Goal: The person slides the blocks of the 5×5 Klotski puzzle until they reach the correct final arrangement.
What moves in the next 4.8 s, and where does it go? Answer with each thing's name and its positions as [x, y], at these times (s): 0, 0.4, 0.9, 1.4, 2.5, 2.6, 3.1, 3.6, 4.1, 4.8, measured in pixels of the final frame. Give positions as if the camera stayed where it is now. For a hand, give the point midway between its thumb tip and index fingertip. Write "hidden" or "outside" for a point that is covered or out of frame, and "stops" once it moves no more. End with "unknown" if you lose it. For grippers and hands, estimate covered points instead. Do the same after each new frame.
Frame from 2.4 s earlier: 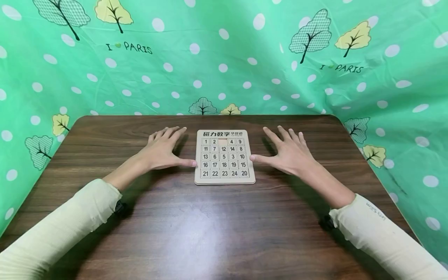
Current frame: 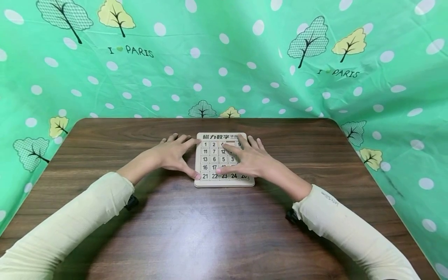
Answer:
wooden number tile 5: [223, 159] [223, 159] [223, 159] [223, 159] [223, 159] [223, 159] [223, 159] [223, 159] [227, 159] [232, 158]

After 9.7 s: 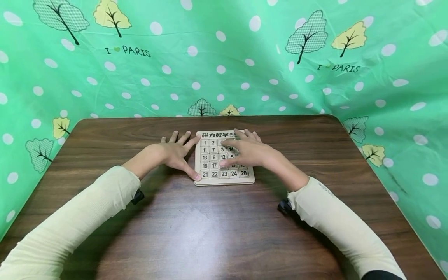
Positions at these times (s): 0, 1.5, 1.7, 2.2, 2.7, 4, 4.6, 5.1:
wooden number tile 14: [231, 149] [231, 149] [231, 149] hidden hidden [230, 149] [224, 149] [221, 148]

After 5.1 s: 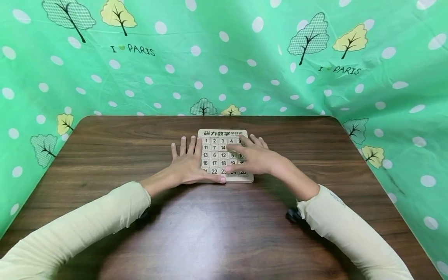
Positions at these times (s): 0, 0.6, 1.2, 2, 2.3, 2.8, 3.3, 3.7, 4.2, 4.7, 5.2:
wooden number tile 5: [232, 156] [232, 153] [231, 149] [231, 147] [231, 146] [231, 146] [231, 146] [231, 146] [231, 146] [231, 146] hidden
right hand: [232, 158] [237, 164] [235, 159] [236, 157] [232, 163] [233, 164] [238, 162] [228, 163] [222, 165] unknown

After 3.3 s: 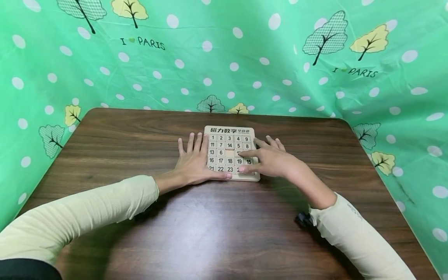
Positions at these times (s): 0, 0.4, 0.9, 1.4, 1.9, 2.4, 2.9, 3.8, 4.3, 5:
wooden number tile 13: [212, 152] [212, 152] [212, 152] [212, 152] [212, 152] [220, 153] [221, 153] hidden hidden hidden
right hand: [246, 162] [235, 163] [229, 164] unknown

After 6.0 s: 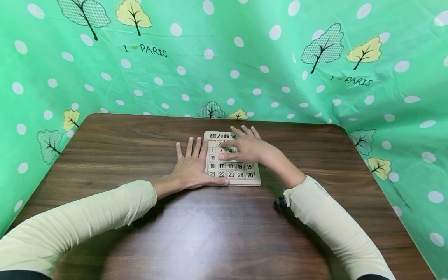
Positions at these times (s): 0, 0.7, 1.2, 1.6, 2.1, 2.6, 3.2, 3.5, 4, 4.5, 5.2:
right hand: [227, 151] [221, 150] [238, 152] [232, 154] [229, 152] [244, 153] [237, 154] [244, 159] [245, 161] [243, 154] [252, 159]

